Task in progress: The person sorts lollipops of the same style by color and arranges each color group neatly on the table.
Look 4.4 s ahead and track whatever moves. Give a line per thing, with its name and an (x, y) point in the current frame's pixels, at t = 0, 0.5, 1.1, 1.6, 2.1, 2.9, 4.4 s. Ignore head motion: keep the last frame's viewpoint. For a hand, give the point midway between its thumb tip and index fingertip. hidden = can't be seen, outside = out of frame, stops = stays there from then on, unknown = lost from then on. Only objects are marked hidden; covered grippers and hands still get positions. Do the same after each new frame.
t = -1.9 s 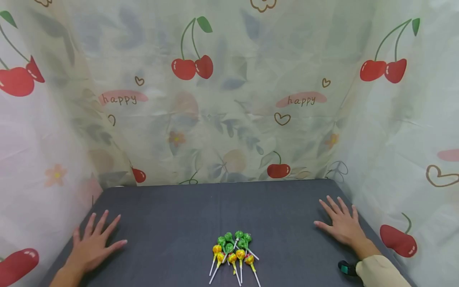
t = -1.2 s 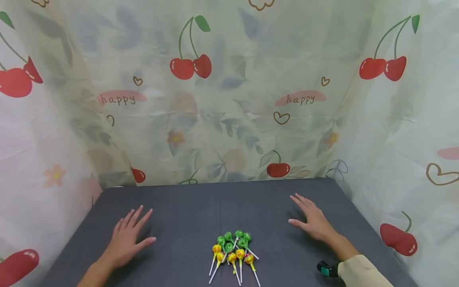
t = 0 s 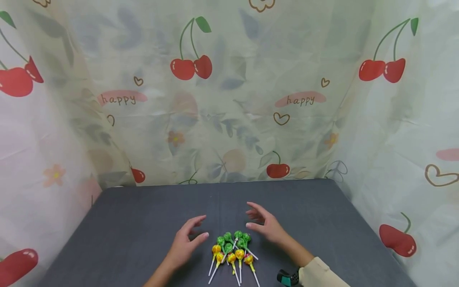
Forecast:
green lollipop: (222, 243) (222, 243) (222, 242) (222, 241) (218, 236) (202, 218) (189, 217)
left hand: (208, 221) (221, 229) (224, 233) (223, 234) (219, 227) (204, 209) (192, 208)
right hand: (247, 211) (233, 218) (225, 230) stops

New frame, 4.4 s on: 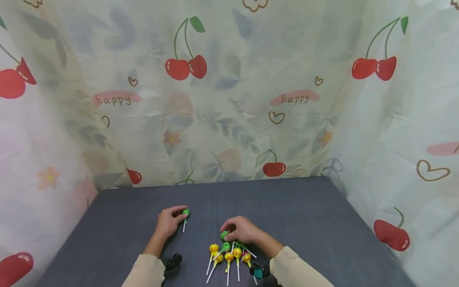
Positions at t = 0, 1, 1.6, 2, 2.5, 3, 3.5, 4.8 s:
green lollipop: (225, 236) (219, 224) (208, 216) (200, 219) (195, 220) stops
right hand: (223, 232) (217, 217) (208, 209) (202, 211) (197, 212) (196, 210) (196, 209) (215, 212)

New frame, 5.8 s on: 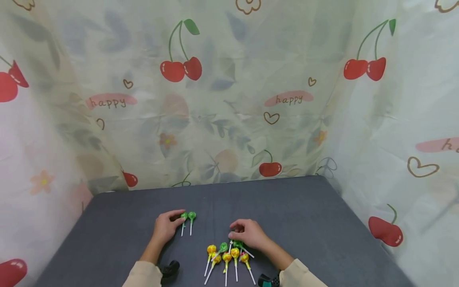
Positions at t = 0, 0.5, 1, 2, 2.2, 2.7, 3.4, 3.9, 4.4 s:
green lollipop: (232, 238) (230, 239) (230, 239) (227, 227) (225, 221) (218, 213) (210, 214) (202, 217) (200, 219)
right hand: (229, 230) (230, 232) (230, 233) (226, 219) (224, 214) (217, 206) (209, 207) (202, 209) (201, 211)

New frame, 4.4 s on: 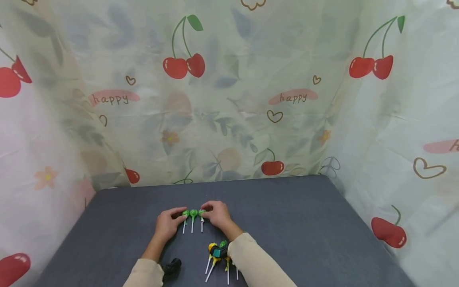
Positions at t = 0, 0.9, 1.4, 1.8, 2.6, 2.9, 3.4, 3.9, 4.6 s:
right hand: (203, 209) (202, 209) (202, 209) (202, 209) (210, 206) (215, 210) (231, 217) (241, 228) (242, 234)

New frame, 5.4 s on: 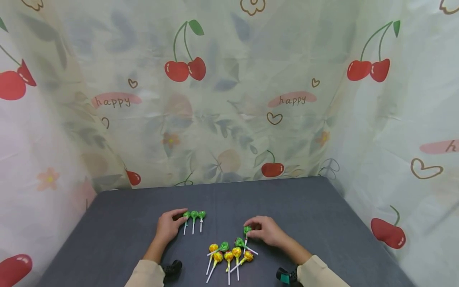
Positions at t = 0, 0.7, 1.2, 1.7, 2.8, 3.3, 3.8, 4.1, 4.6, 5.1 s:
green lollipop: (247, 234) (242, 220) (233, 206) (225, 198) (211, 213) (210, 217) stops
right hand: (245, 227) (240, 213) (232, 200) (224, 192) (211, 206) stops

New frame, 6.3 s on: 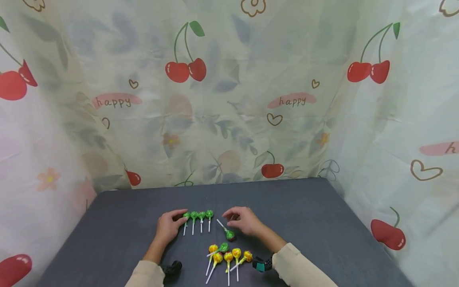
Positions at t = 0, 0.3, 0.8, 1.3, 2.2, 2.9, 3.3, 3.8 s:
green lollipop: (228, 233) (228, 232) (229, 234) (228, 232) (225, 220) (221, 217) stops
right hand: (226, 218) (228, 227) (229, 233) (227, 233) (223, 218) (219, 210) (218, 208) (218, 207)

